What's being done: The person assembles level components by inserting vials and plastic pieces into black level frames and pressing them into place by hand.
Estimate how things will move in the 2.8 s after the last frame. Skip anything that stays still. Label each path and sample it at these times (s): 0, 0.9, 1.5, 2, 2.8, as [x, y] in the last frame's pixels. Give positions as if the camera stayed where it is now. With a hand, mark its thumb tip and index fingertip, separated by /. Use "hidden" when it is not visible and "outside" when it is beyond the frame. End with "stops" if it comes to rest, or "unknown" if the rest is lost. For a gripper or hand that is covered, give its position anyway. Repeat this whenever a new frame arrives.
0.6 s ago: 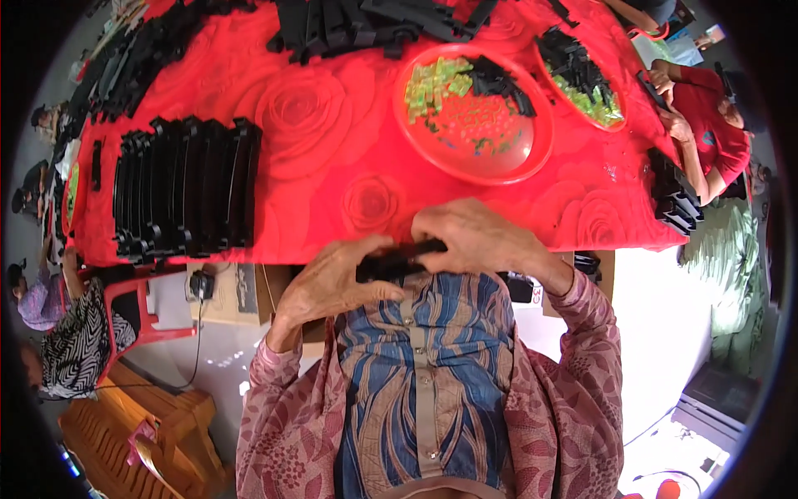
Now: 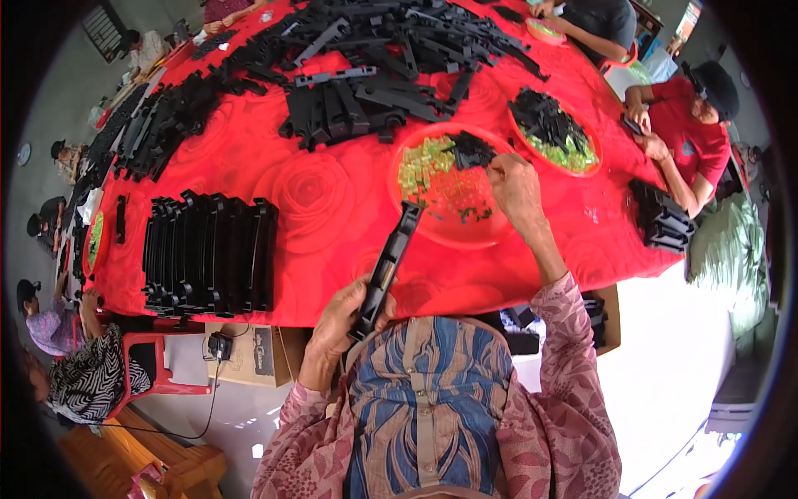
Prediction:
long black level frame: [387, 269] [390, 259] [386, 259] [391, 255] [405, 251]
small black plastic strip: hidden [466, 203] [466, 204] [467, 193] [436, 237]
left hand: [359, 279]/[390, 278] [378, 269]/[397, 261] [375, 268]/[397, 249] [376, 261]/[404, 245] [394, 275]/[405, 254]
right hand: [491, 170]/[492, 164] [511, 178]/[506, 174] [473, 208]/[458, 193] [463, 207]/[451, 199] [440, 235]/[438, 230]

